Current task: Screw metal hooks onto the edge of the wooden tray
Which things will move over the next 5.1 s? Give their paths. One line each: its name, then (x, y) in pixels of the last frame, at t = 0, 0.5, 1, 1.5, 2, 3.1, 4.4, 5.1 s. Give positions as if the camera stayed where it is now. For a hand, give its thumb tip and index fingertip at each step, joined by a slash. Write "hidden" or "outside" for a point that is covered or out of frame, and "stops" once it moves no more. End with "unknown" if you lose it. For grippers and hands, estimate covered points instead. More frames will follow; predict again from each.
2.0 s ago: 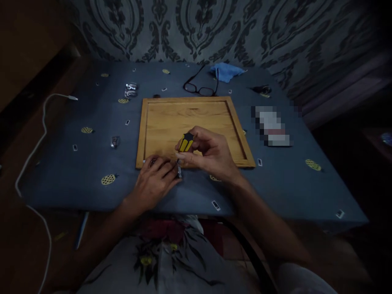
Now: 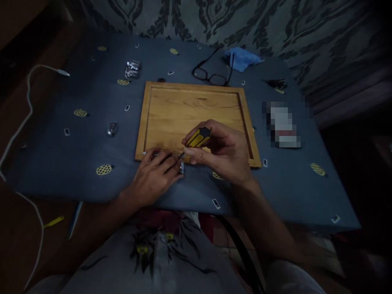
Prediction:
yellow and black screwdriver: (195, 140) (195, 138) (199, 137) (220, 132) (200, 136) (191, 139) (203, 131) (196, 134)
right hand: (178, 153)/(189, 143) (177, 148)/(192, 144) (179, 141)/(202, 144) (200, 131)/(215, 140) (181, 140)/(204, 144) (179, 149)/(188, 145) (186, 140)/(203, 139) (181, 144)/(193, 140)

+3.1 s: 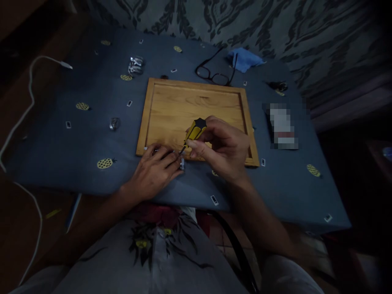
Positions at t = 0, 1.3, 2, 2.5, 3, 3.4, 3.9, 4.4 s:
yellow and black screwdriver: (194, 134) (206, 127) (199, 130) (202, 133) (203, 136) (200, 135) (198, 132) (221, 122)
right hand: (181, 144)/(190, 140) (189, 134)/(205, 135) (184, 138)/(196, 135) (183, 142)/(197, 144) (183, 146)/(189, 136) (185, 144)/(195, 150) (182, 140)/(190, 145) (203, 124)/(206, 130)

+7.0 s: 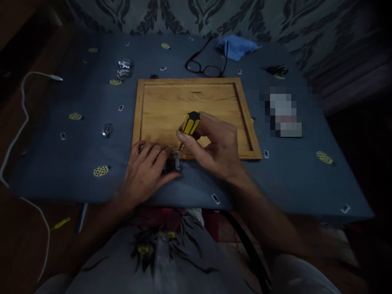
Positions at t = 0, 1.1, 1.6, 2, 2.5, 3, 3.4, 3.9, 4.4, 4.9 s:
yellow and black screwdriver: (189, 128) (195, 126) (190, 128) (191, 128) (192, 125) (190, 127) (191, 124) (203, 120) (193, 125) (191, 132)
left hand: (181, 170)/(172, 150) (181, 173)/(170, 150) (179, 158)/(175, 152) (175, 151)/(175, 157) (172, 150)/(171, 157) (175, 153)/(174, 158) (172, 151)/(171, 158) (169, 153)/(168, 146) (180, 171)/(172, 149) (184, 173)/(175, 151)
right hand: (178, 133)/(183, 139) (181, 132)/(183, 134) (177, 134)/(180, 139) (174, 137)/(178, 139) (176, 133)/(181, 137) (172, 137)/(181, 140) (173, 136)/(181, 138) (187, 124)/(189, 129) (176, 132)/(182, 135) (174, 143)/(180, 142)

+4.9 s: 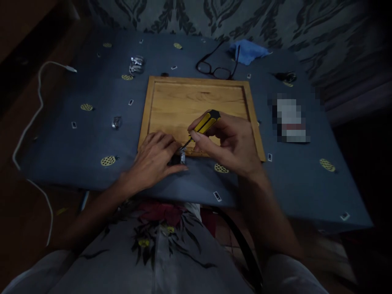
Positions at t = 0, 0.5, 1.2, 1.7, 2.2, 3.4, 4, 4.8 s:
yellow and black screwdriver: (202, 127) (201, 130) (196, 134) (192, 126) (198, 126) (199, 129) stops
left hand: (188, 169)/(181, 147) (207, 122)/(232, 98) (216, 133)/(229, 133) (216, 126)/(199, 123) (215, 138)/(207, 115) (184, 167)/(178, 150) stops
right hand: (185, 135)/(190, 136) (178, 140)/(186, 142) (195, 154)/(182, 140) (188, 153)/(182, 143) (185, 137)/(187, 139) (189, 130)/(184, 121) (189, 131)/(190, 119) (191, 124)/(197, 128)

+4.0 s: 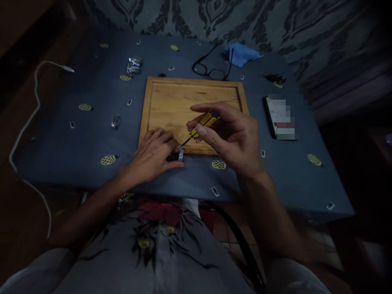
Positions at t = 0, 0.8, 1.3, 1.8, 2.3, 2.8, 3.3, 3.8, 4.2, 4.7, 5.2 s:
yellow and black screwdriver: (202, 126) (201, 127) (217, 126) (215, 128) (208, 130) (201, 129) (200, 127) (224, 114) (217, 123) (213, 126) (207, 127)
right hand: (189, 128)/(189, 117) (191, 121)/(196, 125) (213, 119)/(211, 122) (212, 123)/(207, 125) (201, 127)/(197, 128) (192, 129)/(189, 129) (188, 126)/(193, 128) (224, 100)/(220, 109) (215, 116)/(211, 118) (208, 121)/(205, 122) (201, 122)/(196, 123)

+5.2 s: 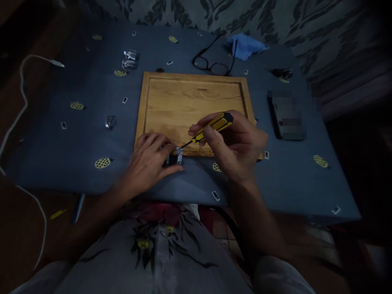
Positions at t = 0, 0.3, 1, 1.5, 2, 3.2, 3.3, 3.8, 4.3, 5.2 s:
yellow and black screwdriver: (208, 130) (203, 129) (201, 129) (205, 123) (218, 120) (213, 128) (211, 128) (205, 129) (202, 127) (199, 129)
left hand: (183, 166)/(176, 149) (183, 166)/(175, 149) (182, 166)/(174, 149) (183, 167)/(174, 149) (175, 153)/(171, 144) (185, 166)/(178, 147) stops
right hand: (201, 125)/(196, 126) (198, 129)/(188, 121) (185, 131)/(190, 130) (198, 114)/(203, 116) (215, 114)/(215, 114) (209, 123)/(205, 119) (207, 124)/(203, 120) (195, 130)/(190, 116) (195, 133)/(198, 96) (194, 127)/(193, 111)

